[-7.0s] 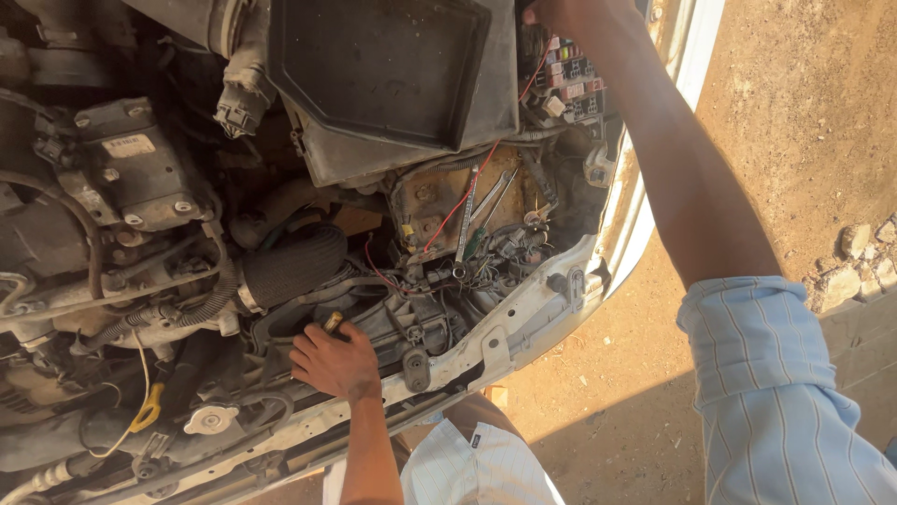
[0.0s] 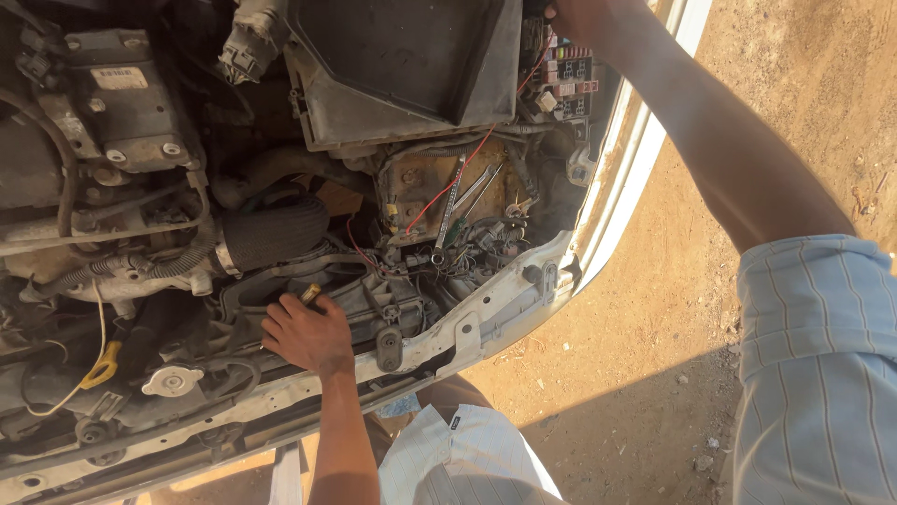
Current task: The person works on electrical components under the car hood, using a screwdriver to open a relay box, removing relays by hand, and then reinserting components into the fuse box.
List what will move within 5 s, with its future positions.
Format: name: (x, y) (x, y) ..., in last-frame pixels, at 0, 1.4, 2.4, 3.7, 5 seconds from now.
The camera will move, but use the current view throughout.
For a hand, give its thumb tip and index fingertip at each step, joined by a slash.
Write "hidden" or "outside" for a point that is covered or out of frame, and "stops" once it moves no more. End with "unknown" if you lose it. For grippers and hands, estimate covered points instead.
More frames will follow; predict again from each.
yellow-handled screwdriver: (308, 297) (304, 307) (470, 254) stops
black relay box: hidden (534, 1) outside outside (596, 14)
left hand: (315, 305)/(300, 312) (316, 303)/(297, 306) (477, 255)/(463, 255) stops

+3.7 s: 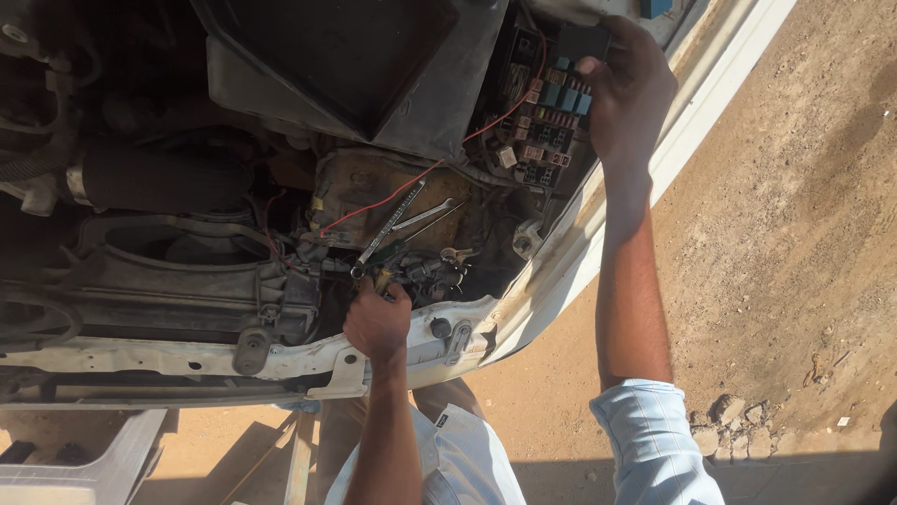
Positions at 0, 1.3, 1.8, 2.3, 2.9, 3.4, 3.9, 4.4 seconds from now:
black relay box: (586, 45) (577, 90) (578, 71) (540, 46) (528, 48) (522, 49) (534, 44) hidden
right hand: (580, 59)/(603, 18) (597, 95)/(583, 62) (587, 84)/(592, 44) (562, 67)/(546, 38) (553, 52)/(526, 33) (530, 63)/(519, 51) (540, 60)/(542, 34) (534, 49)/(549, 32)

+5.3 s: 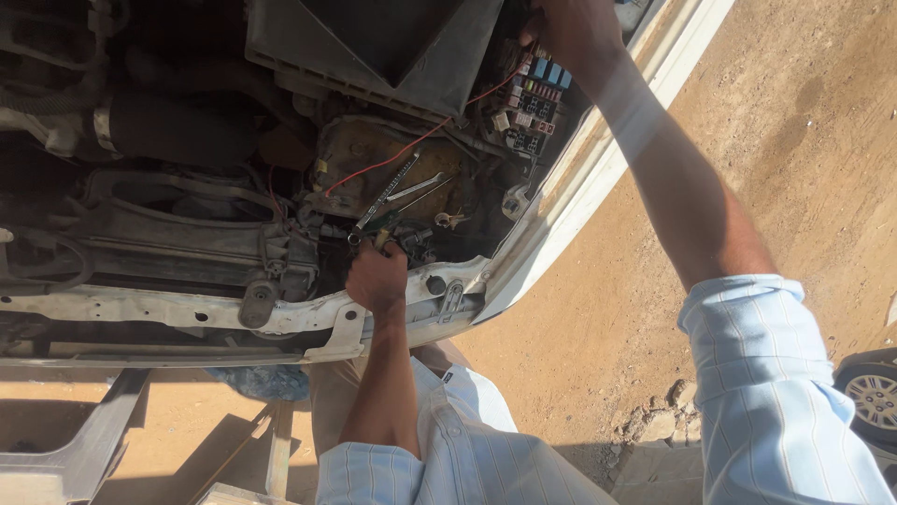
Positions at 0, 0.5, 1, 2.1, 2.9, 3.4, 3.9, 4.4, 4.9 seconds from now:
yellow-handled screwdriver: (380, 241) (378, 236) (379, 235) (378, 238) (380, 237) (371, 234) (133, 503) outside outside
small gray relay: hidden hidden hidden hidden hidden (395, 216) outside outside outside
left hand: (387, 243)/(377, 247) (386, 240)/(375, 243) (385, 238)/(371, 239) (387, 235)/(373, 236) (388, 237)/(368, 237) (378, 238)/(364, 237) outside/(192, 490) outside outside
right hand: (532, 29)/(541, 2) (587, 63)/(580, 29) (584, 55)/(595, 50) (430, 203)/(420, 181) (363, 167)/(358, 131) (397, 220)/(399, 200) outside/(250, 475) outside outside

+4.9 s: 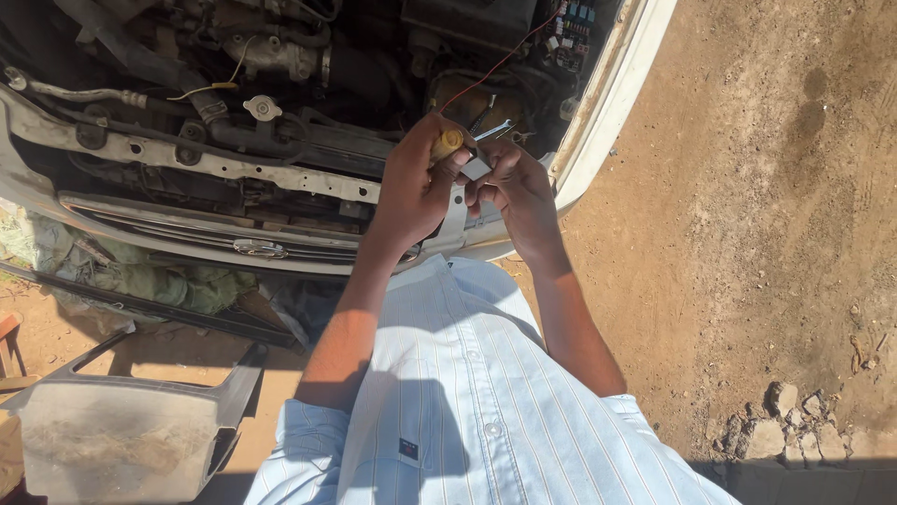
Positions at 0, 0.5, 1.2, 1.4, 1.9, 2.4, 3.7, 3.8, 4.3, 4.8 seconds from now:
yellow-handled screwdriver: (446, 144) (466, 161) (517, 154) (521, 156) (523, 165) (525, 167) (526, 178) (531, 178) (524, 185) (514, 189)
small gray relay: (475, 167) (499, 176) (541, 176) (544, 180) (536, 188) (552, 183) (552, 187) (550, 189) (542, 200) (531, 201)
left hand: (466, 150)/(464, 147) (492, 173)/(480, 162) (539, 167)/(530, 161) (539, 170)/(530, 168) (530, 177)/(518, 167) (549, 178)/(535, 174) (547, 185)/(545, 180) (549, 189)/(547, 182) (538, 198)/(533, 190) (535, 199)/(520, 196)
right hand: (497, 160)/(474, 156) (505, 179)/(488, 163) (549, 174)/(530, 188) (549, 178)/(537, 186) (551, 181)/(541, 180) (561, 180)/(539, 178) (563, 175)/(542, 204) (565, 177)/(538, 197) (557, 181)/(527, 206) (543, 183)/(517, 208)

